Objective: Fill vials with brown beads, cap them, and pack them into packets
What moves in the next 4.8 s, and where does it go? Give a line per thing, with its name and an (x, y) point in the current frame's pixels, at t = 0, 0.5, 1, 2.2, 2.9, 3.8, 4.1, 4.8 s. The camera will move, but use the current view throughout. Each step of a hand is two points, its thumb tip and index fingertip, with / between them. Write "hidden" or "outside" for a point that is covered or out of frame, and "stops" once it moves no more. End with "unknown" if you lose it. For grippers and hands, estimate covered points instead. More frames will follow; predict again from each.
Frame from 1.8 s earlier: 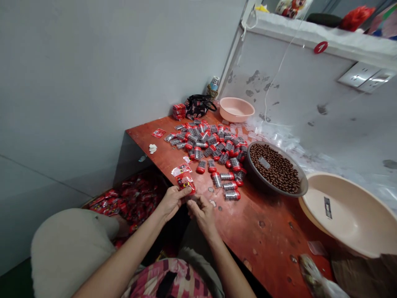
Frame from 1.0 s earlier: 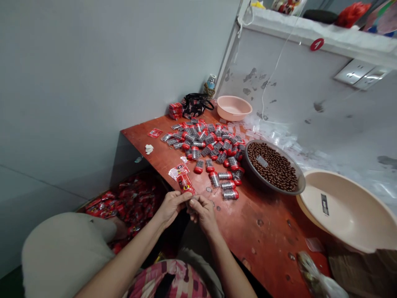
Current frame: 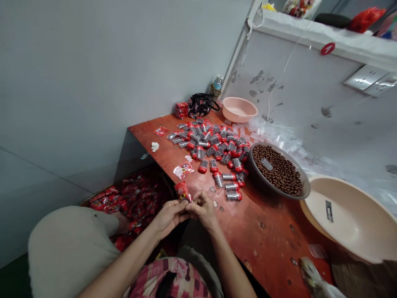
red printed packet: (185, 170) (185, 170) (186, 168) (173, 187) (176, 181) (185, 179) (185, 177) (186, 185)
red-capped vial of beads: (203, 166) (203, 166) (203, 166) (203, 166) (188, 194) (191, 194) (189, 198) hidden
left hand: (187, 203)/(189, 206) (173, 180)/(174, 172) (184, 172)/(188, 168) (175, 186)/(175, 189) (179, 180)/(178, 181) (189, 186)/(190, 189) (189, 187)/(191, 192) (189, 194)/(191, 198)
right hand: (187, 204)/(194, 200) (191, 195)/(192, 197) (194, 177)/(196, 174) (207, 164)/(200, 160) (192, 197)/(189, 196) (194, 196)/(191, 193) (195, 194)/(189, 197) (190, 198)/(194, 196)

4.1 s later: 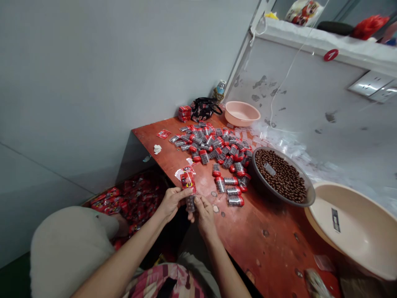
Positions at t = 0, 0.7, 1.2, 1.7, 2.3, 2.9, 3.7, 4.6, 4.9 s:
red printed packet: (187, 181) (188, 189) hidden hidden hidden hidden hidden hidden hidden
red printed packet: (188, 172) (188, 172) (188, 172) (189, 172) (182, 188) (173, 186) (175, 181) (185, 179) (187, 179)
red-capped vial of beads: (216, 170) (216, 170) (216, 170) (216, 170) (216, 170) (214, 171) (185, 197) (189, 200) (189, 200)
left hand: (191, 191)/(193, 196) (191, 198)/(192, 202) (179, 185)/(178, 179) (186, 177)/(188, 172) (179, 189)/(181, 191) (174, 188)/(175, 190) (177, 183)/(178, 185) (188, 189)/(189, 195) (190, 190)/(192, 195)
right hand: (197, 198)/(190, 202) (192, 203)/(196, 200) (196, 198)/(196, 201) (197, 183)/(199, 178) (187, 178)/(190, 173) (219, 169)/(213, 165) (187, 202)/(187, 201) (189, 200)/(187, 201) (190, 200)/(188, 201)

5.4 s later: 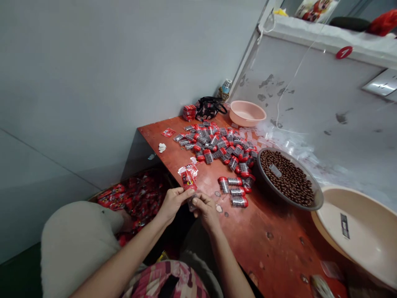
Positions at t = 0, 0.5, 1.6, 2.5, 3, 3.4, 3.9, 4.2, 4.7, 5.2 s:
red printed packet: (188, 180) (185, 183) (183, 189) (179, 185) (177, 194) hidden hidden hidden hidden hidden
red-capped vial of beads: (193, 201) (189, 200) (186, 208) (182, 202) hidden hidden hidden hidden hidden hidden
red printed packet: hidden hidden hidden hidden hidden (190, 174) (190, 174) (190, 174) (192, 173) (190, 191)
crumpled white wad: (162, 147) (162, 147) (162, 147) (162, 147) (162, 147) (162, 147) (164, 146) (168, 156) stops
left hand: (192, 191)/(192, 196) (186, 191)/(189, 195) (187, 199)/(188, 202) (183, 192)/(187, 192) (180, 202)/(182, 208) (155, 186)/(161, 186) (165, 149)/(166, 147) (174, 163)/(174, 158) (191, 179)/(196, 175) (190, 189)/(192, 191)
right hand: (194, 199)/(192, 202) (190, 202)/(190, 202) (188, 206)/(187, 206) (187, 206)/(187, 206) (179, 207)/(189, 200) (182, 201)/(185, 201) (194, 206)/(194, 210) (195, 206)/(196, 210) (198, 197)/(197, 198) (195, 184)/(197, 177)

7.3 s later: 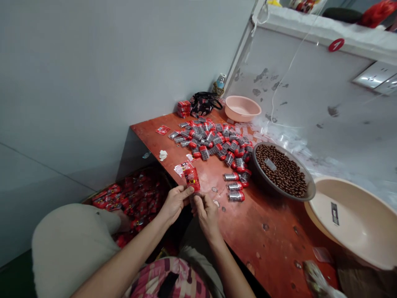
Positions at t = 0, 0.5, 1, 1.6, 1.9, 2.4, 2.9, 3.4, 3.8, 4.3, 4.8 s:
red printed packet: (192, 179) (189, 181) (189, 180) (189, 180) (188, 181) (185, 180) (182, 182) (182, 182) (184, 181) (185, 181) (186, 185)
right hand: (198, 197)/(195, 196) (198, 197)/(194, 197) (198, 196)/(194, 196) (198, 196)/(194, 196) (197, 197)/(192, 200) (197, 202)/(197, 196) (196, 203)/(196, 198) (196, 204)/(196, 199) (198, 203)/(198, 198) (196, 206)/(196, 200) (195, 208)/(196, 200)

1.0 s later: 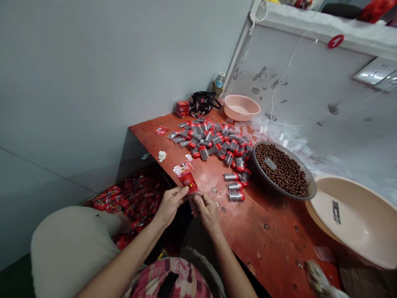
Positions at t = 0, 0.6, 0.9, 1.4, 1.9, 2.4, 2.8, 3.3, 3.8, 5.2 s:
right hand: (197, 196)/(193, 197) (197, 196)/(193, 197) (196, 198)/(192, 200) (196, 203)/(197, 197) (195, 204)/(196, 198) (196, 205)/(196, 199) (197, 204)/(198, 199) (195, 207)/(196, 201) stops

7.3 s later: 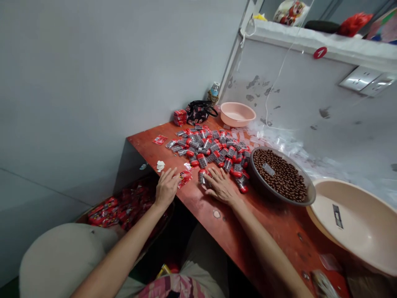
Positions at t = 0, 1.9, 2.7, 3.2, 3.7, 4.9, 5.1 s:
red printed packet: (184, 178) (183, 198) (184, 193) (190, 191) (193, 190) (189, 189) (191, 185)
red-capped vial of beads: hidden (212, 178) (195, 209) (197, 209) (199, 211) (191, 210) (194, 206)
left hand: (181, 179)/(183, 174) (185, 200)/(184, 205) (187, 189)/(186, 192) (195, 198)/(195, 199) (198, 201)/(196, 205) (192, 198)/(195, 201) (190, 193)/(194, 197)
right hand: (206, 190)/(204, 174) (206, 180)/(209, 180) (198, 212)/(197, 211) (199, 212)/(198, 209) (200, 212)/(200, 209) (203, 202)/(205, 193) (200, 210)/(200, 206)

